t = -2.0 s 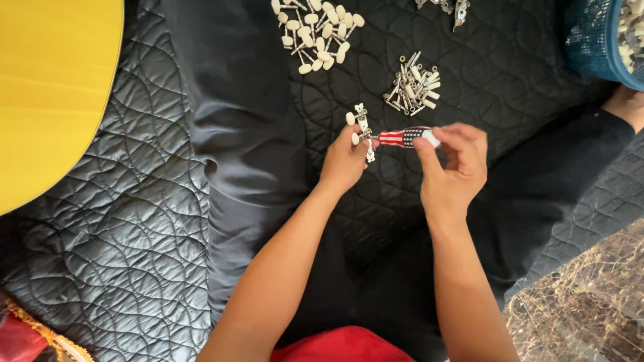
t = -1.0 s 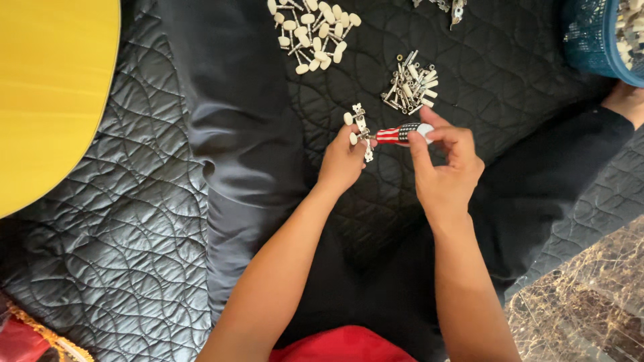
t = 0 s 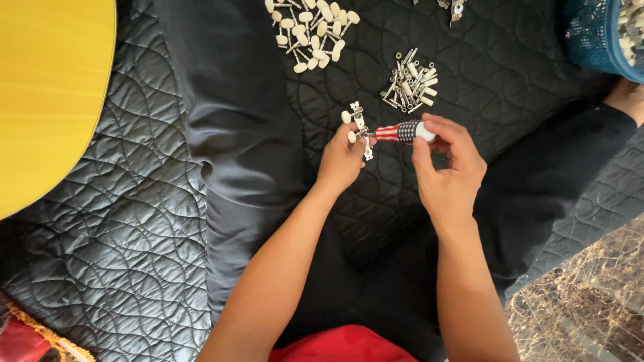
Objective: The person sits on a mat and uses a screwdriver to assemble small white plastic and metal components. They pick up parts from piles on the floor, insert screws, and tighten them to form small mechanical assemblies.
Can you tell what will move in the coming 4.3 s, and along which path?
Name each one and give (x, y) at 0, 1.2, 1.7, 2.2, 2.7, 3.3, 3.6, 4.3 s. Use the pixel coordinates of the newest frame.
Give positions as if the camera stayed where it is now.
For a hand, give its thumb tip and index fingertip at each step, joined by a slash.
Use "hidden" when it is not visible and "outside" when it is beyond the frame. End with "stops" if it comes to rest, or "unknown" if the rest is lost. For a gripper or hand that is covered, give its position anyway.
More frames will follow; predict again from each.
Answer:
stars-and-stripes screwdriver: (401, 132) (403, 129) (403, 136) (401, 142) (402, 149) (428, 158) (436, 159) (436, 159)
metal guitar tuner assembly with white knobs: (360, 130) (360, 130) (360, 130) (360, 130) (361, 130) (365, 130) (372, 130) (376, 130)
left hand: (363, 141)/(363, 130) (364, 140)/(362, 130) (364, 141)/(363, 131) (364, 141)/(362, 131) (362, 140)/(361, 131) (369, 142)/(368, 131) (376, 145)/(371, 131) (377, 147)/(375, 130)
right hand: (417, 135)/(426, 124) (416, 137)/(427, 116) (411, 134)/(421, 117) (405, 144)/(426, 114) (407, 157)/(412, 141) (433, 167)/(440, 163) (375, 145)/(386, 140) (375, 143)/(382, 143)

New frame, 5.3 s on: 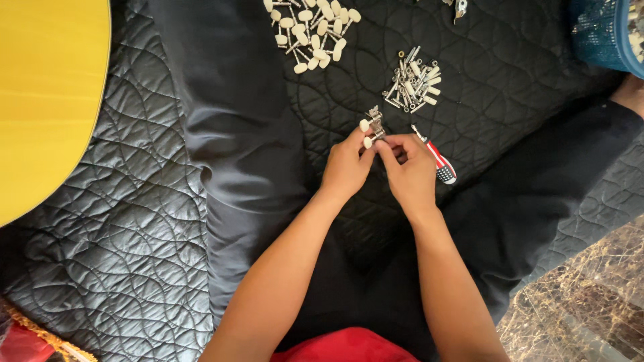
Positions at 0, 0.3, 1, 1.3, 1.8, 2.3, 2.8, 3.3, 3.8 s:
stars-and-stripes screwdriver: (438, 158) (432, 153) (403, 173) (398, 172) (397, 172) (391, 168) (407, 149) (402, 130) (399, 123)
metal guitar tuner assembly with white knobs: (376, 129) (373, 128) (370, 127) (368, 125) (371, 129) (367, 131) stops
left hand: (376, 146)/(374, 127) (375, 144)/(369, 128) (372, 138)/(371, 125) (371, 139)/(372, 126) (370, 138)/(368, 125) (365, 142)/(365, 129) stops
right hand: (379, 143)/(385, 141) (413, 158)/(433, 137) (403, 184)/(407, 165) (398, 183)/(400, 163) (395, 182)/(398, 162) (391, 182)/(388, 168) (408, 163)/(432, 144) (411, 135)/(427, 119) (418, 123)/(419, 111)

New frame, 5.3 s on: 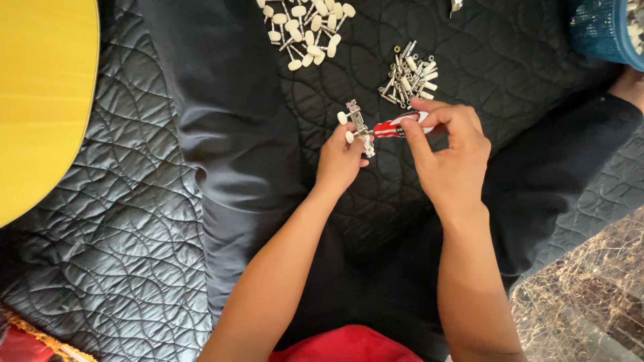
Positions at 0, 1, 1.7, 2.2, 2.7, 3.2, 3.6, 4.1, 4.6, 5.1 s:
stars-and-stripes screwdriver: (399, 126) (424, 134) (432, 134) (453, 140) (458, 143) stops
metal guitar tuner assembly with white knobs: (359, 128) (362, 126) (361, 125) (360, 125) (360, 125) (378, 133) (379, 133) (374, 124) (373, 126) (370, 127)
left hand: (363, 138)/(363, 129) (366, 136)/(366, 128) (366, 135)/(364, 128) (366, 136)/(363, 128) (365, 135)/(362, 126) (380, 142)/(380, 129) (382, 143)/(382, 126) (379, 143)/(376, 121) (369, 146)/(387, 126) (380, 130)/(386, 126)
right hand: (403, 118)/(424, 128) (435, 140)/(444, 136) (447, 139)/(454, 137) (445, 139)/(449, 129) (386, 128)/(381, 124) (397, 123)/(379, 119) (443, 112)/(424, 102) (361, 142)/(384, 128) (379, 138)/(377, 135) (366, 148)/(381, 142)

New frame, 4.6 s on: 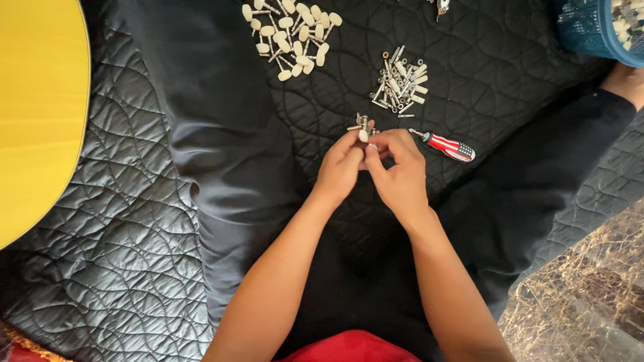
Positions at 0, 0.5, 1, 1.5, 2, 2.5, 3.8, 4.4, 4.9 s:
stars-and-stripes screwdriver: (447, 146) (447, 146) (447, 146) (447, 146) (447, 146) (447, 146) (439, 146) (429, 163) (422, 179)
metal guitar tuner assembly with white knobs: (364, 132) (361, 132) (355, 135) (358, 134) (379, 137) (371, 143) (367, 138) (360, 143) (349, 172)
left hand: (362, 151)/(378, 131) (371, 136)/(377, 132) (360, 141)/(360, 154) (359, 139)/(364, 151) (369, 144)/(359, 123) (364, 148)/(368, 140) (364, 151)/(359, 138) (349, 156)/(351, 145) (340, 186)/(341, 173)
right hand: (370, 144)/(368, 141) (359, 154)/(373, 147) (360, 154)/(366, 130) (360, 156)/(378, 122) (375, 151)/(378, 127) (372, 151)/(369, 130) (435, 160)/(449, 132) (428, 173)/(437, 159) (420, 182)/(427, 171)

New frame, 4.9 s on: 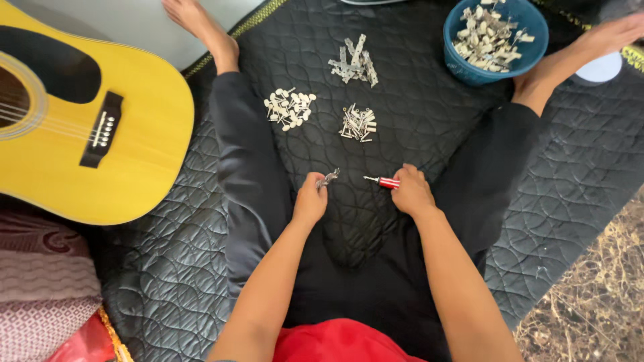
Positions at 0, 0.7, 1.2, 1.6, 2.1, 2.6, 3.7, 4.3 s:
stars-and-stripes screwdriver: (387, 182) (404, 181) (429, 177) (406, 179) (400, 222) (400, 70) (370, 101) (365, 104)
metal guitar tuner assembly with white knobs: (328, 178) (335, 128) outside (19, 70) (262, 105) (348, 102) (341, 109) (344, 90)
left hand: (323, 188)/(323, 180) (324, 136)/(330, 128) outside (29, 82)/(13, 73) (251, 116)/(258, 106) (344, 104)/(342, 87) (341, 98)/(347, 96) (340, 91)/(349, 87)
right hand: (394, 191)/(397, 183) (402, 194)/(410, 183) (421, 191)/(431, 182) (405, 196)/(415, 182) (399, 239)/(406, 219) (395, 92)/(406, 82) (366, 117)/(374, 105) (366, 118)/(372, 104)

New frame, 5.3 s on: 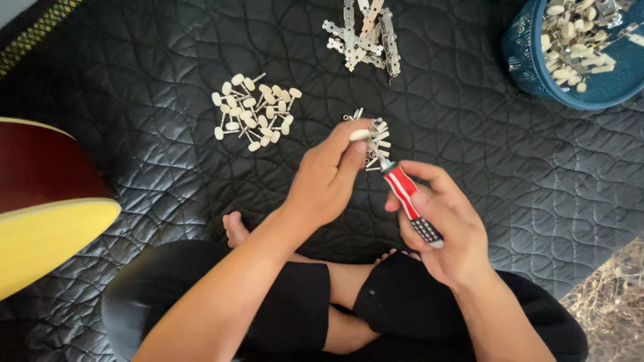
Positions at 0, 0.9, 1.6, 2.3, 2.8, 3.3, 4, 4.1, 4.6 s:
stars-and-stripes screwdriver: (408, 198) (398, 196) (403, 188) (395, 191) (390, 185) (415, 172) (429, 171) (441, 167) (435, 168)
metal guitar tuner assembly with white knobs: (370, 139) (360, 143) (354, 133) (353, 151) (351, 142) (350, 134) (367, 145) stops
left hand: (360, 146)/(373, 127) (354, 149)/(365, 135) (354, 148)/(361, 130) (352, 189)/(355, 142) (349, 179)/(354, 135) (349, 160)/(369, 121) (367, 173)/(387, 135) (368, 176)/(389, 137) (371, 178)/(389, 142)
right hand: (416, 195)/(399, 172) (390, 201)/(387, 173) (411, 195)/(391, 164) (397, 201)/(386, 175) (390, 196)/(380, 176) (408, 189)/(459, 169) (452, 196)/(493, 175) (459, 195)/(514, 170) (465, 194)/(492, 175)

